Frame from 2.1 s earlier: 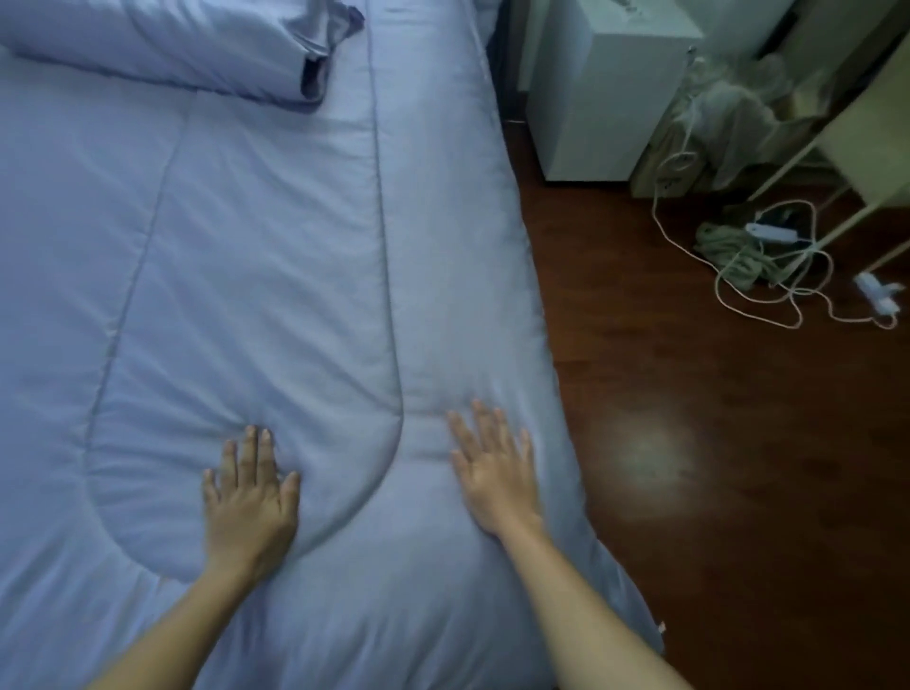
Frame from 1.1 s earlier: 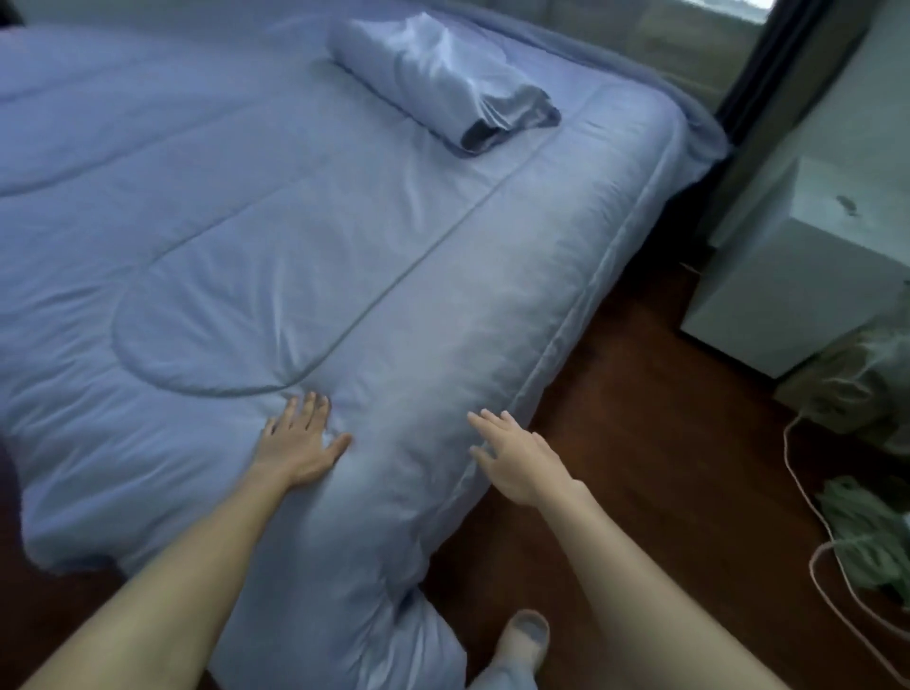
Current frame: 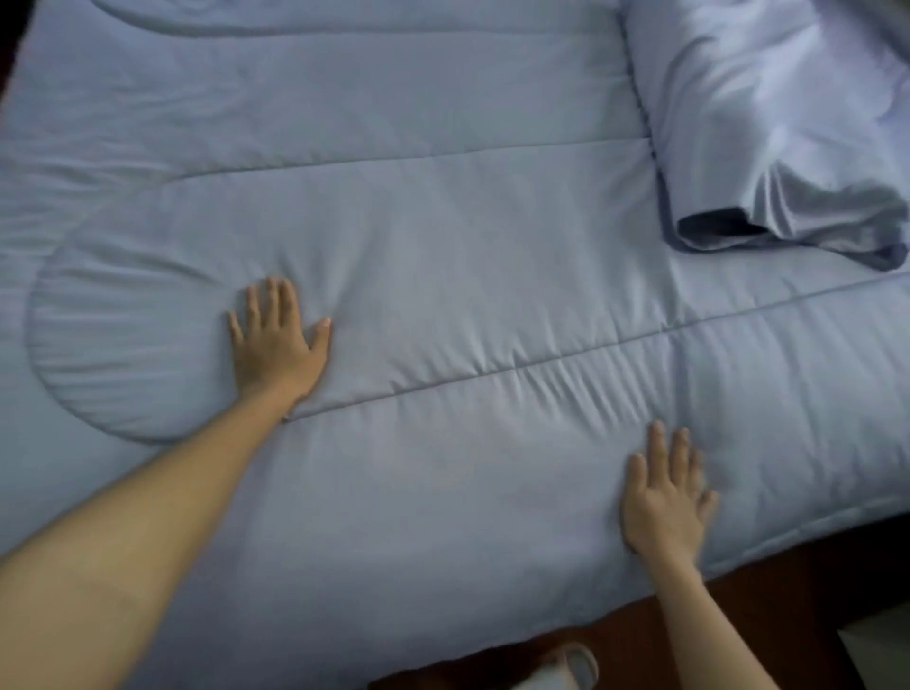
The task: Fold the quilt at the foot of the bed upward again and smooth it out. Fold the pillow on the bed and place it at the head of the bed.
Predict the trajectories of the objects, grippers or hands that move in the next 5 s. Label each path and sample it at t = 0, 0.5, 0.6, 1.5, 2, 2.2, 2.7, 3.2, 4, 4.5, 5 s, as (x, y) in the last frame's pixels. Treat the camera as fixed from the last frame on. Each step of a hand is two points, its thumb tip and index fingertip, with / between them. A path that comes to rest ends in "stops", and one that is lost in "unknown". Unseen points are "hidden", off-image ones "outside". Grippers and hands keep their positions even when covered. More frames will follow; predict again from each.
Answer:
left hand: (322, 325)/(280, 291) (450, 360)/(408, 322) (454, 344)/(407, 310) (654, 389)/(621, 346) (675, 307)/(634, 284) (792, 304)/(757, 278) (907, 375)/(870, 340) (783, 415)/(730, 419) outside outside (892, 339)/(838, 334)
right hand: (639, 460)/(662, 425) (518, 300)/(509, 271) (573, 293)/(567, 264) (762, 345)/(753, 318) outside outside outside outside outside outside outside

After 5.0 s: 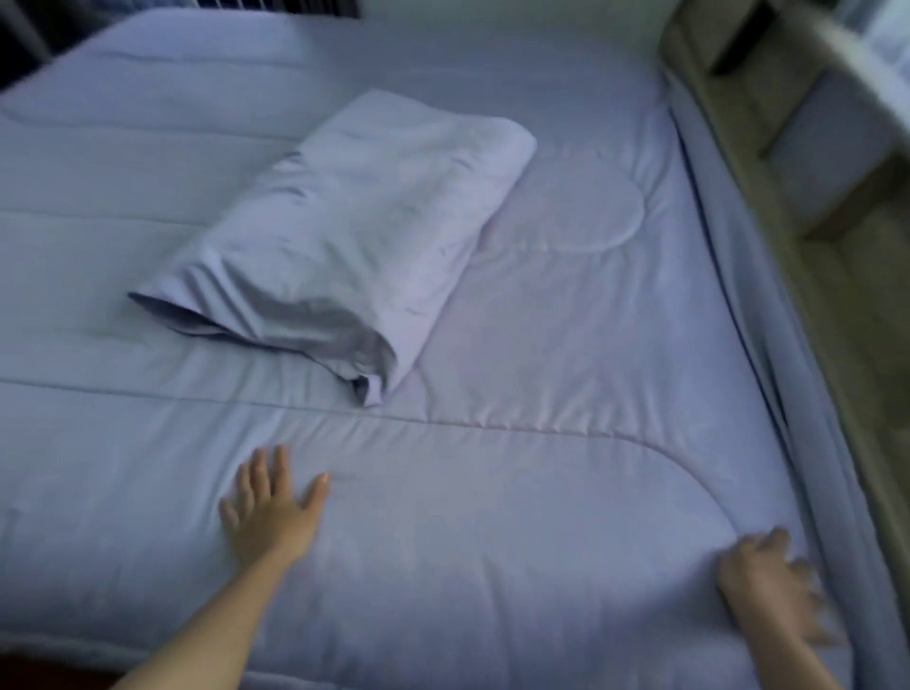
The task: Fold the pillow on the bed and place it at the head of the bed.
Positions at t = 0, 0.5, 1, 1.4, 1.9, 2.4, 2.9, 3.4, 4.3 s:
lavender pillow: (363, 235) (363, 235) (370, 237) (374, 246) (359, 344) (379, 411) (400, 415) stops
left hand: (319, 481)/(281, 456) (185, 339)/(172, 307) (228, 250)/(208, 262) (206, 248)/(208, 247) (125, 425)/(130, 419) (143, 547)/(119, 491) (264, 471)/(250, 414) (330, 381)/(326, 333) (383, 255)/(377, 225)
right hand: (749, 544)/(765, 549) (403, 340)/(436, 316) (376, 278)/(416, 310) (382, 284)/(408, 299) (385, 442)/(400, 450) (439, 532)/(480, 489) (393, 504)/(415, 457) (382, 435)/(395, 395) (437, 304)/(444, 276)

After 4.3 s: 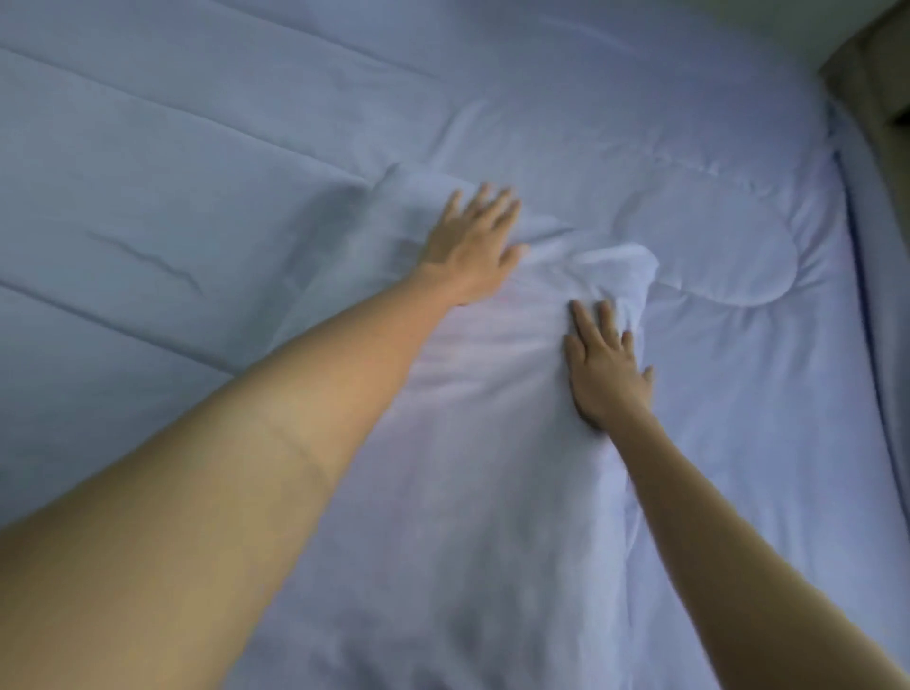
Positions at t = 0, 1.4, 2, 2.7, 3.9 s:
lavender pillow: (476, 420) (422, 464) (433, 469) outside outside
left hand: (521, 256)/(517, 213) (284, 543)/(209, 512) (261, 617)/(248, 574) outside outside
right hand: (571, 335)/(582, 300) (567, 545)/(601, 494) (599, 663)/(581, 666) unknown

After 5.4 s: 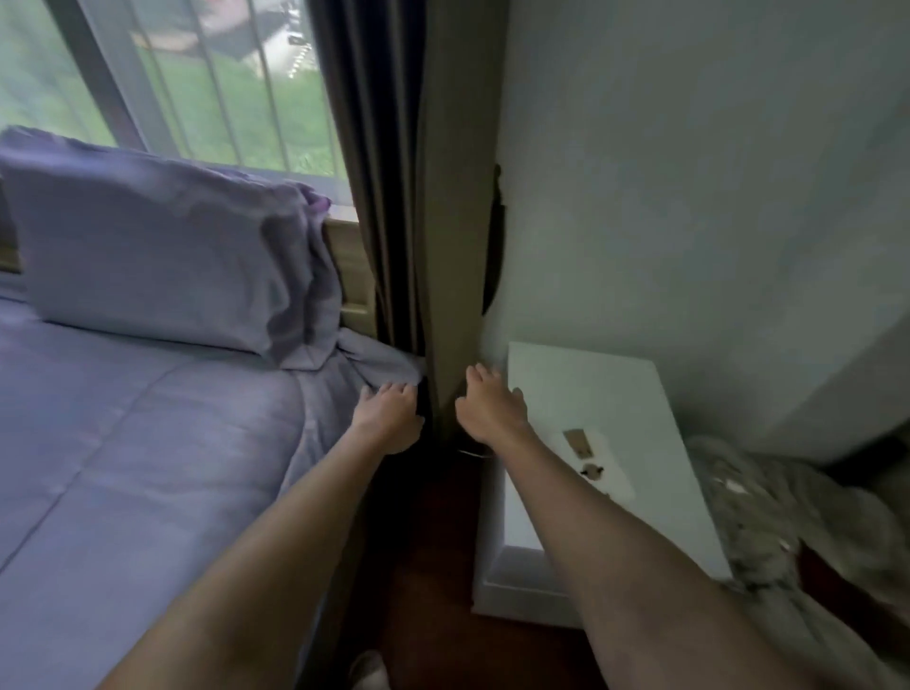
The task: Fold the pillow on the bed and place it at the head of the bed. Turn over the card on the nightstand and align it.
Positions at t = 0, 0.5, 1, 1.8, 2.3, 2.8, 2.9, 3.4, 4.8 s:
white card with cartoon drawing and brown stand: (587, 464) (587, 464) (590, 458) (587, 459) (589, 350) (587, 256) (588, 245) (586, 238) (623, 261)
left hand: (427, 415)/(418, 389) (543, 451)/(540, 431) (582, 493)/(570, 477) (574, 468)/(561, 474) (575, 302)/(570, 309) (578, 231)/(526, 215) (584, 257)/(549, 246) (578, 258)/(566, 248) (619, 291)/(615, 260)
right hand: (470, 396)/(478, 366) (607, 447)/(613, 433) (624, 476)/(627, 468) (612, 463)/(616, 469) (616, 337)/(607, 311) (617, 255)/(608, 259) (616, 254)/(605, 256) (613, 282)/(600, 243) (644, 224)/(635, 245)

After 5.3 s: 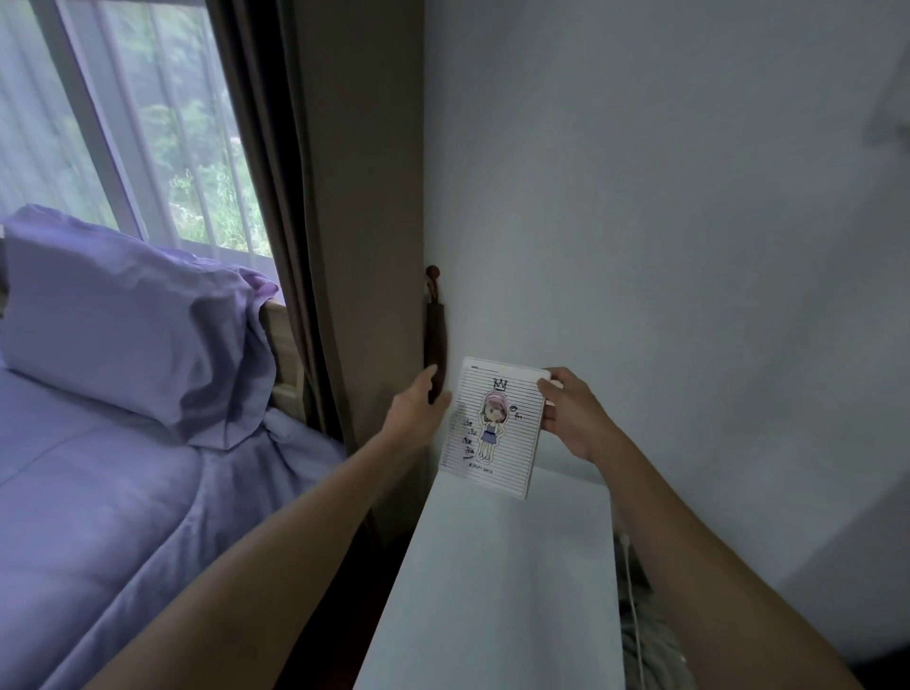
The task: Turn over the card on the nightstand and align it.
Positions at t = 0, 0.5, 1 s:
white card with cartoon drawing and brown stand: (493, 427) (488, 489) (486, 535)
left hand: (450, 390)/(436, 366) (457, 476)/(455, 472) (452, 518)/(449, 521)
right hand: (539, 384)/(532, 380) (520, 456)/(510, 445) (518, 511)/(507, 498)

